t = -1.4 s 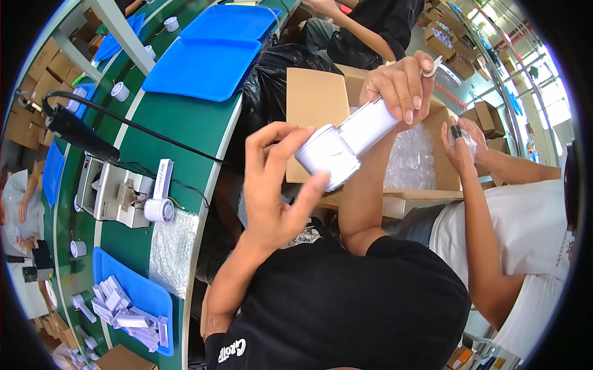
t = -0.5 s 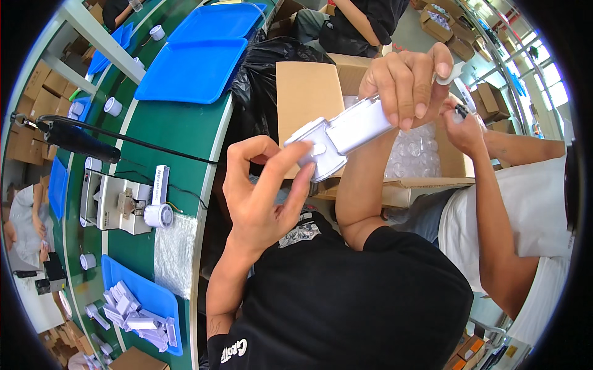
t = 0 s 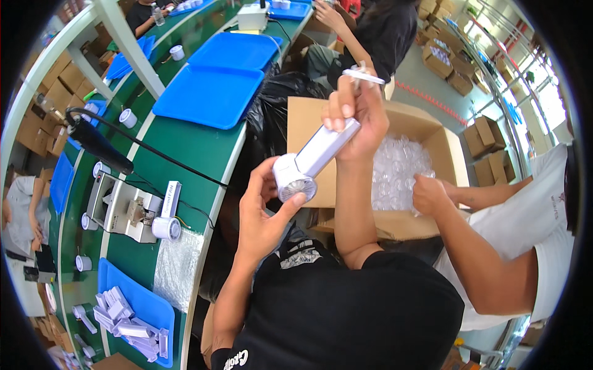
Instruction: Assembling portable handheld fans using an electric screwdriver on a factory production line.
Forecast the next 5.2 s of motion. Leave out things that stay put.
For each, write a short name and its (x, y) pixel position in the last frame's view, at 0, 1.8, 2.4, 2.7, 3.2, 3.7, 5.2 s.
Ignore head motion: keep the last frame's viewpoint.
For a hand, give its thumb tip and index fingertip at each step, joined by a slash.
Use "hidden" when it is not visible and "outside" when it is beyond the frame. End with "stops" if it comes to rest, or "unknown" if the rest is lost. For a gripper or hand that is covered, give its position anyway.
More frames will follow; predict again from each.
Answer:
assembled lavender handheld fan: (315, 157) (201, 191) (178, 185) (164, 191) (95, 186) (60, 145) (197, 143)
left hand: (303, 195)/(279, 158) (182, 233)/(217, 212) (178, 238)/(191, 201) (176, 240)/(158, 197) (150, 259)/(149, 217) (244, 273)/(237, 264) (214, 278)/(206, 278)
right hand: (374, 83)/(359, 75) (200, 144)/(180, 126) (171, 182)/(157, 121) (158, 216)/(147, 157) (94, 228)/(78, 173) (61, 179)/(52, 134) (199, 151)/(200, 137)

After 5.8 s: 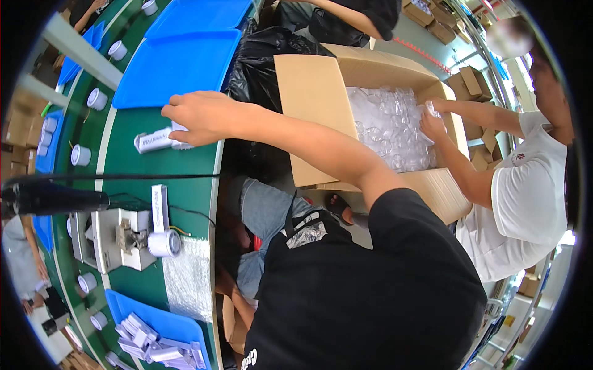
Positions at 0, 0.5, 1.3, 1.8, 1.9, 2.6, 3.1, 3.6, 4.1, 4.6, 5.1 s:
round lavender fan head: (98, 320) (98, 320) (98, 320) (101, 325) (101, 326) (99, 342) (173, 289) (177, 297) (172, 297) (178, 291) (186, 291)
lavender fan handle shell: hidden hidden hidden hidden hidden (110, 272) (124, 301) (175, 302) (194, 287) (158, 307) (163, 299)
left hand: (217, 263)/(208, 265) (224, 264)/(217, 263) (108, 332)/(110, 327) (97, 303)/(95, 304) (104, 304)/(97, 301) (106, 341)/(95, 349) (183, 292)/(157, 296) (179, 305)/(163, 306) (168, 310)/(163, 307) (180, 301)/(175, 300) (199, 293)/(164, 291)
right hand: (175, 137)/(182, 120) (320, 68)/(327, 90) (186, 296)/(198, 288) (162, 327)/(159, 322) (152, 333)/(141, 325) (108, 274)/(112, 279) (123, 302)/(115, 295) (191, 290)/(168, 294) (206, 281)/(184, 288) (164, 313)/(152, 305) (173, 303)/(157, 299)

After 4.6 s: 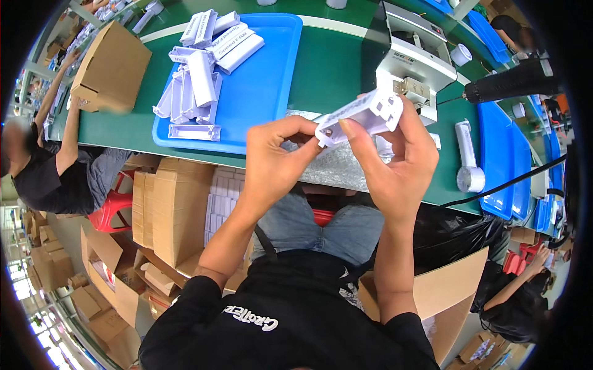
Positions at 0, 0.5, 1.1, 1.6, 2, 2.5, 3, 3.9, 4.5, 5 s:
round lavender fan head: (332, 137) (314, 144) (318, 140) (320, 139) (324, 139) (329, 139) (333, 146) (350, 138) stops
lavender fan handle shell: (359, 117) (345, 121) (354, 133) (353, 133) (355, 128) (357, 124) (346, 125) (353, 111) (362, 111) (370, 112)
black electric screwdriver: (512, 80) (512, 80) (512, 80) (512, 80) (512, 80) (512, 80) (512, 80) (516, 92) (515, 91) (488, 97)
left hand: (322, 138)/(323, 131) (320, 165)/(331, 115) (335, 164)/(335, 114) (342, 163)/(340, 112) (343, 161)/(339, 116) (344, 155)/(336, 119) (339, 163)/(334, 123) (351, 155)/(344, 114) (354, 156)/(351, 113) (357, 158)/(354, 112)
right hand: (346, 123)/(364, 109) (334, 134)/(347, 110) (347, 147)/(352, 116) (348, 147)/(350, 116) (352, 146)/(354, 114) (353, 168)/(359, 166) (482, 146)/(493, 144) unknown

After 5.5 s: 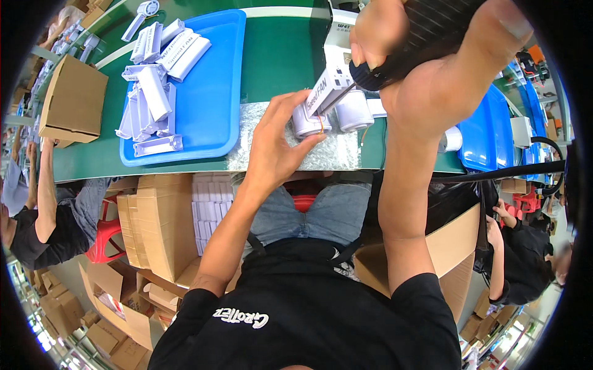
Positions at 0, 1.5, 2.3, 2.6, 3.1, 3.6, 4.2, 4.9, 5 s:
round lavender fan head: (310, 121) (327, 127) (325, 127) (301, 126) (301, 131) (331, 131) stops
lavender fan handle shell: (328, 90) (335, 97) (335, 96) (334, 97) (332, 98) (330, 99) (336, 102) (342, 98) (342, 98)
black electric screwdriver: (422, 39) (436, 41) (411, 66) outside outside (470, 51) (449, 50) (435, 80) (435, 78)
left hand: (320, 138)/(309, 95) (325, 142)/(314, 101) (326, 142)/(316, 98) (303, 133)/(295, 104) (308, 129)/(302, 105) (328, 147)/(316, 108) (330, 147)/(318, 104) (332, 145)/(322, 101) (332, 146)/(322, 102)

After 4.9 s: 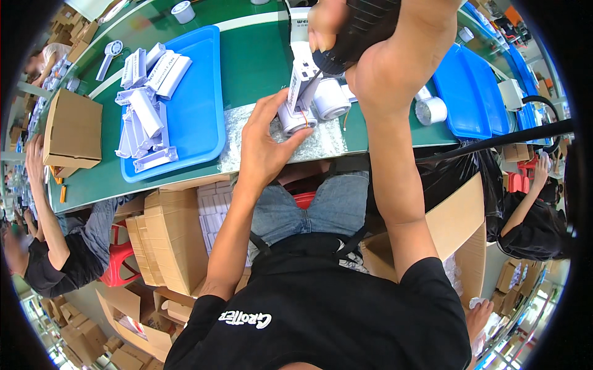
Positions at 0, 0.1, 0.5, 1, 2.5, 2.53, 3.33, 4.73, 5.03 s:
round lavender fan head: (296, 118) (296, 118) (297, 118) (240, 67) (126, 42) stops
lavender fan handle shell: (302, 83) (302, 83) (302, 86) (247, 17) (132, 26) stops
round lavender fan head: (183, 12) (183, 12) (183, 12) (183, 12) (232, 125) (235, 165) (266, 137) (276, 127) (282, 128)
lavender fan handle shell: (146, 113) (146, 113) (146, 113) (146, 113) (146, 113) (146, 113) (269, 73) (293, 100) (287, 97)
black electric screwdriver: (359, 32) (361, 32) (347, 31) (502, 84) (455, 25) stops
left hand: (308, 132)/(289, 93) (308, 133)/(289, 93) (309, 133)/(292, 92) (256, 81)/(235, 37) (185, 134)/(192, 117) (200, 189)/(208, 174) (278, 163)/(277, 153) (297, 138)/(278, 105) (298, 145)/(280, 101)
right hand: outside outside (439, 25)/outside (550, 107)/(495, 24) (300, 104)/(296, 99) (284, 103)/(281, 97) (281, 89)/(294, 58) (311, 108)/(311, 65) (302, 107)/(293, 66)

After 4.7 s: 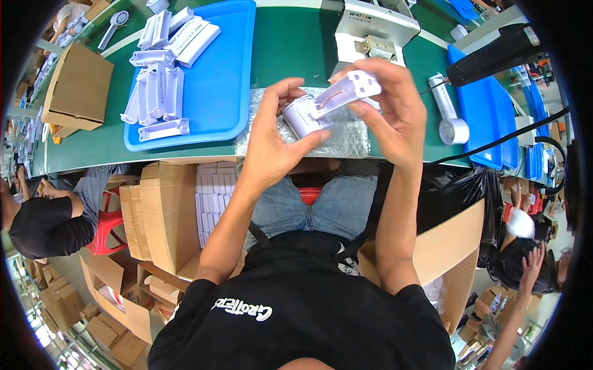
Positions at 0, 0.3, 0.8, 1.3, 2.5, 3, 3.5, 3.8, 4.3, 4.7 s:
round lavender fan head: (304, 117) (310, 118) (308, 116) (309, 116) (309, 122) (306, 121) (322, 116) stops
lavender fan handle shell: (346, 93) (337, 89) (337, 102) (343, 102) (331, 96) (328, 90) (342, 85) stops
black electric screwdriver: (496, 55) (496, 55) (496, 55) (496, 55) (519, 55) (478, 57) (498, 64) (430, 17) (494, 67) (448, 48)
right hand: (351, 105)/(361, 62) (340, 102)/(342, 57) (348, 113)/(339, 76) (345, 113)/(343, 79) (487, 7)/(508, 17) (512, 57)/(497, 39) unknown

